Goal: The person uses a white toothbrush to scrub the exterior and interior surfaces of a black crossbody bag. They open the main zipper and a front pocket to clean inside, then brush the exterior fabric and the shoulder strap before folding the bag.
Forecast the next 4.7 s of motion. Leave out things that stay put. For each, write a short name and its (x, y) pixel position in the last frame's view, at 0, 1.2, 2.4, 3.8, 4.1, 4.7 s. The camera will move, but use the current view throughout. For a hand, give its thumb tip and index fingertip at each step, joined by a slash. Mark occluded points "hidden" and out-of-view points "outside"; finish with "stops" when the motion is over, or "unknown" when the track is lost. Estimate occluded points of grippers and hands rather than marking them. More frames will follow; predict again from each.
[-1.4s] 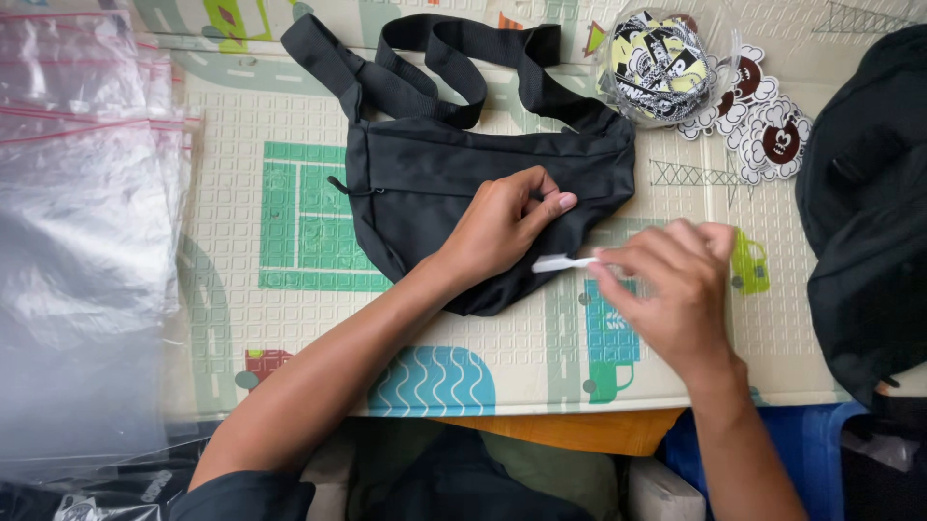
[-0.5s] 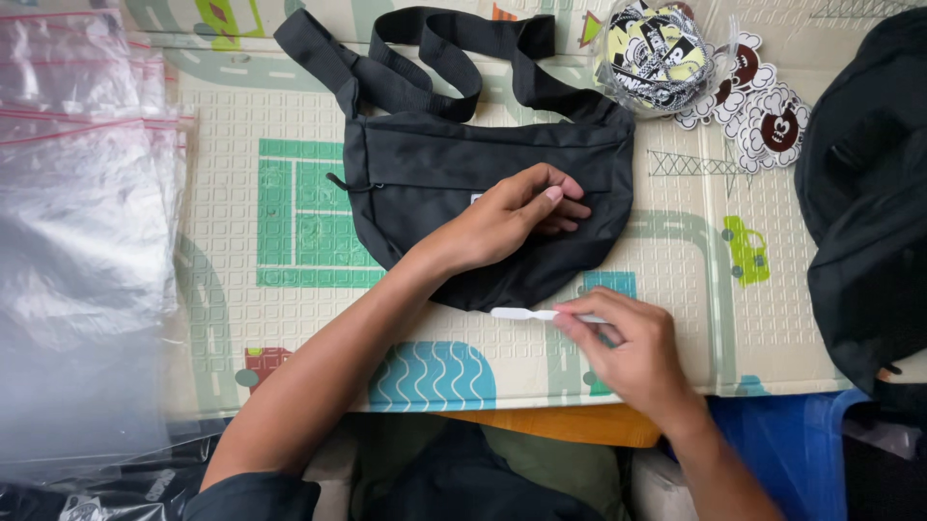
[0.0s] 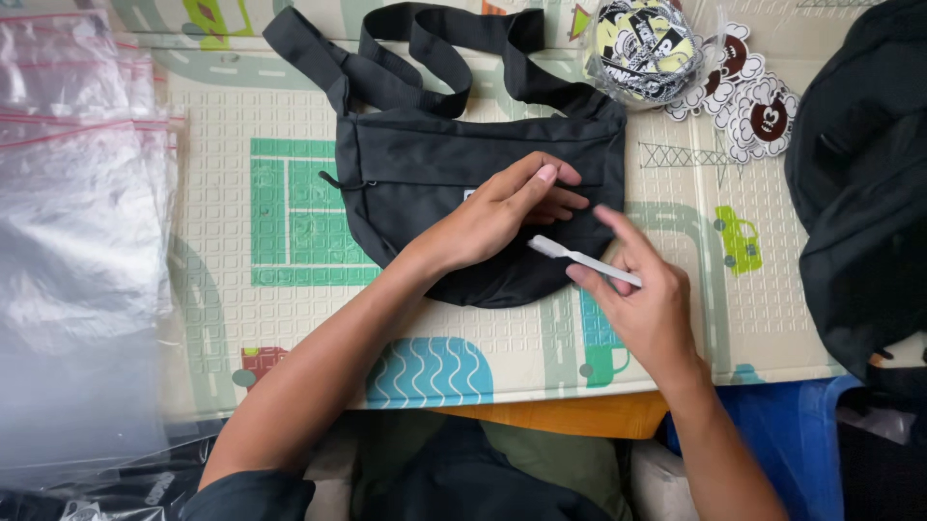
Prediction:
black crossbody bag: (478, 203) (565, 198) (561, 196) (565, 200) (566, 201) (588, 184)
white toothbrush: (585, 260) (632, 263) (605, 293) (499, 337) (546, 304) (652, 212)
left hand: (552, 167)/(580, 182) (547, 237)/(546, 257) (551, 238)/(543, 259) (542, 244)/(536, 246) (551, 254)/(541, 243) (535, 220)/(511, 215)
right hand: (576, 262)/(597, 216) (638, 267)/(649, 273) (613, 300)/(621, 303) (514, 337)/(515, 342) (559, 311)/(559, 317) (645, 206)/(662, 202)

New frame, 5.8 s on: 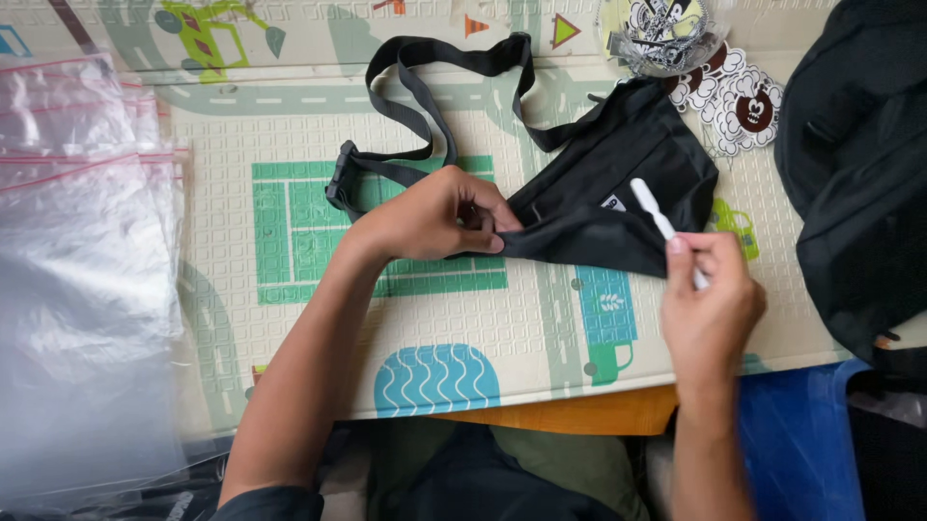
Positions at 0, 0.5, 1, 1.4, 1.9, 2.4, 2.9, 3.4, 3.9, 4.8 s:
black crossbody bag: (608, 195) (602, 217) (583, 217) (503, 252) (503, 247) (487, 257) (452, 143) (458, 231) (477, 245) (477, 242)
white toothbrush: (668, 232) (528, 272) (676, 241) (608, 252) (692, 179) (704, 168) (704, 168) (704, 168) (686, 170) (412, 252)
left hand: (503, 248)/(515, 241) (504, 243)/(503, 224) (474, 233)/(509, 204) (462, 193)/(454, 187) (498, 205)/(522, 165) (566, 183)/(520, 155) (215, 18)/outside (293, 195)/(253, 157) (311, 247)/(292, 203) (325, 269)/(296, 229)
right hand: (679, 240)/(683, 247) (534, 267)/(547, 273) (689, 241)/(689, 240) (622, 264)/(614, 259) (700, 186)/(697, 162) (562, 152)/(541, 152) (627, 99)/(544, 101) (554, 167)/(552, 125) (673, 183)/(679, 167) (423, 247)/(410, 239)

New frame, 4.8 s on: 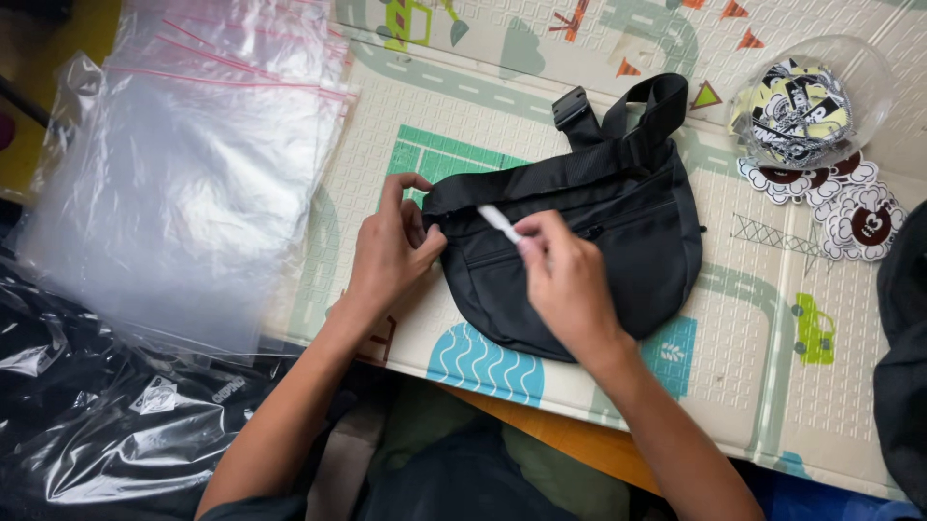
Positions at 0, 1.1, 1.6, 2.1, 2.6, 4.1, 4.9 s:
black crossbody bag: (572, 253) (571, 275) (574, 273) (570, 273) (576, 273) (589, 259) (586, 260)
white toothbrush: (519, 240) (658, 243) (684, 205) (612, 241) (714, 219) (513, 266) (516, 315)
left hand: (433, 232)/(424, 190) (577, 203)/(562, 196) (573, 207)/(561, 203) (574, 201)/(565, 199) (569, 204)/(562, 201) (458, 246)/(452, 236) (446, 258)/(449, 261)
right hand: (526, 241)/(517, 231) (639, 249)/(650, 220) (675, 209)/(683, 206) (607, 246)/(613, 244) (715, 228)/(715, 216) (517, 274)/(509, 262) (525, 332)/(512, 311)

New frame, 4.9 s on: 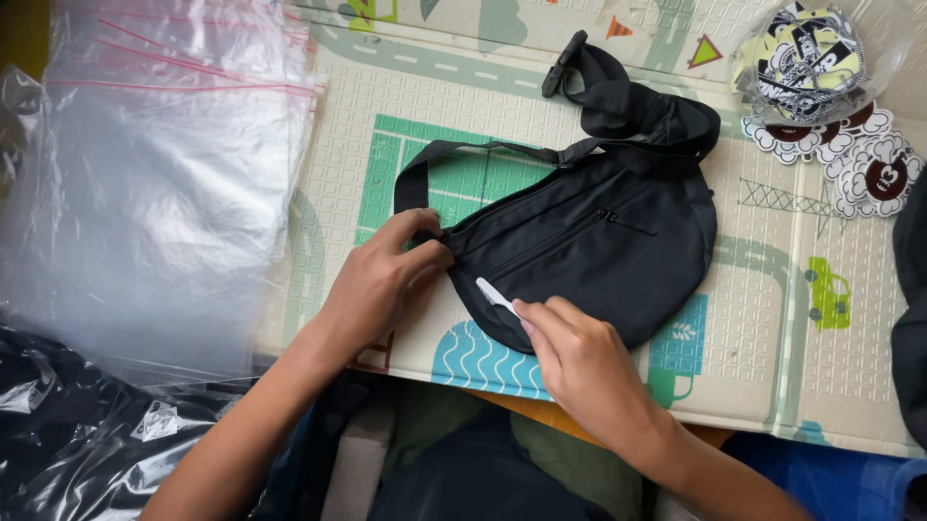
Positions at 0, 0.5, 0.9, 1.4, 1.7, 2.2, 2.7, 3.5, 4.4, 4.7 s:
white toothbrush: (517, 311) (596, 236) (588, 250) (497, 297) (620, 353) (704, 286) (722, 230) (644, 353) (648, 248) (665, 304)
left hand: (438, 257)/(441, 261) (446, 266)/(472, 258) (452, 261)/(454, 276) (455, 273)/(452, 282) (448, 268)/(449, 281) (488, 321)/(483, 319) (513, 346)/(513, 343) (494, 339)/(488, 348) (540, 320)/(563, 265) (553, 334)/(565, 253)
right hand: (528, 327)/(512, 306) (602, 244)/(594, 228) (594, 260)/(587, 245) (499, 298)/(489, 299) (625, 358)/(610, 348) (713, 294)/(706, 282) (734, 237)/(726, 223) (643, 355)/(639, 350) (653, 253)/(648, 247) (669, 316)/(662, 310)

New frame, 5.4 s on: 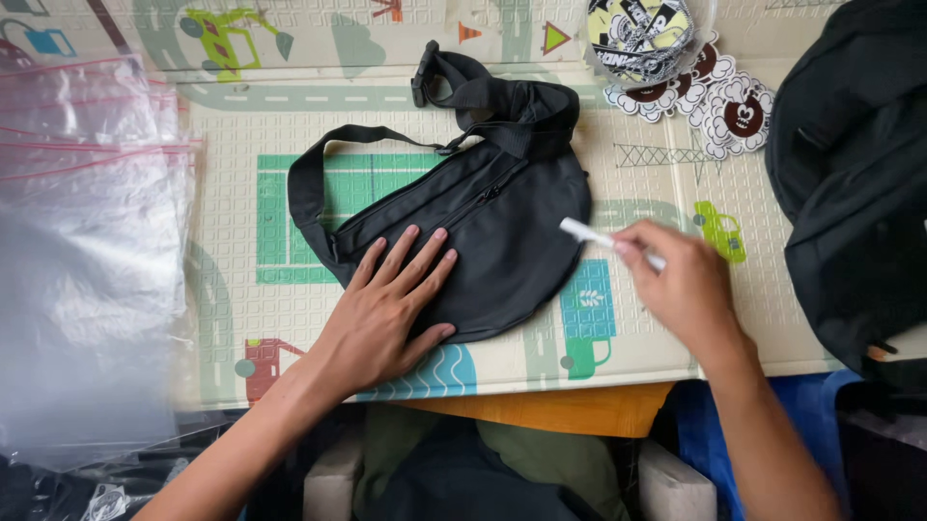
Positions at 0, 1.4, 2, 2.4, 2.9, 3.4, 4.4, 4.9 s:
black crossbody bag: (466, 239) (473, 239) (431, 217) (427, 213) (423, 212) (414, 206) (431, 207) (435, 197)
white toothbrush: (614, 245) (598, 143) (575, 189) (558, 233) (565, 220) (574, 192) (563, 210) (569, 213)
left hand: (454, 330)/(459, 253) (477, 229)/(470, 161) (430, 201)/(461, 147) (423, 199)/(456, 148) (511, 254)/(502, 249) (487, 230)/(485, 235) (521, 193)/(526, 198) (521, 255)/(505, 211)
right hand: (622, 251)/(616, 249) (613, 144)/(608, 138) (586, 188)/(577, 186) (569, 231)/(561, 231) (578, 220)/(573, 220) (566, 189)/(563, 193) (563, 208)/(559, 206) (570, 214)/(567, 208)

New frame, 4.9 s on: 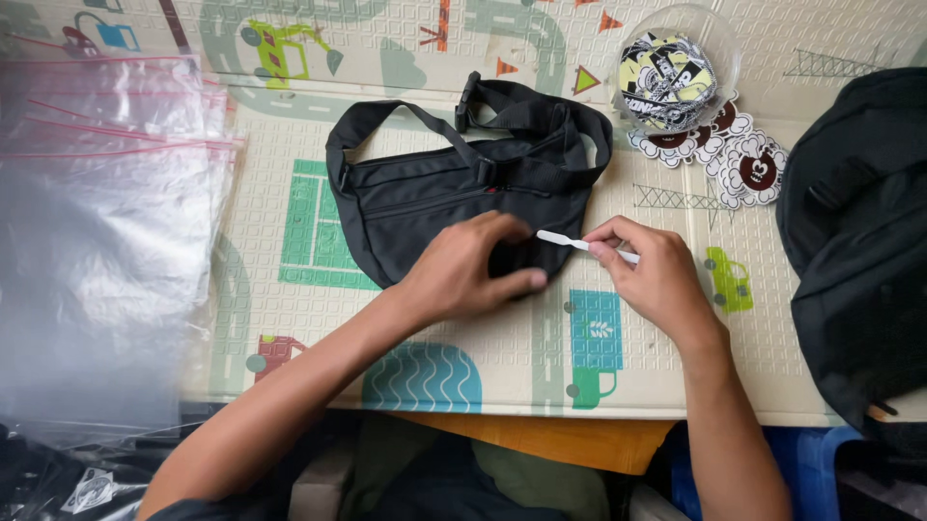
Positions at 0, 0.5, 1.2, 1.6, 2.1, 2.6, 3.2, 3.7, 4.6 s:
black crossbody bag: (463, 217) (469, 215) (474, 208) (476, 209) (518, 194) (482, 221) (463, 255) (455, 252) (431, 263)
white toothbrush: (587, 246) (575, 263) (482, 296) (621, 234) (658, 250) (693, 266) (693, 266) hidden hidden
left hand: (541, 281)/(528, 237) (477, 257)/(470, 260) (479, 217)/(485, 230) (489, 233)/(490, 239) (599, 204)/(579, 206) (387, 286)/(383, 289) (456, 170)/(432, 147) (253, 59)/(248, 57) (316, 82)/(292, 66)
right hand: (590, 247)/(587, 241) (578, 269)/(576, 262) (487, 299)/(485, 298) (631, 241)/(632, 237) (647, 243)/(643, 232) (589, 173)/(585, 153) (557, 169)/(535, 138) (591, 176)/(567, 116) (574, 186)/(591, 137)

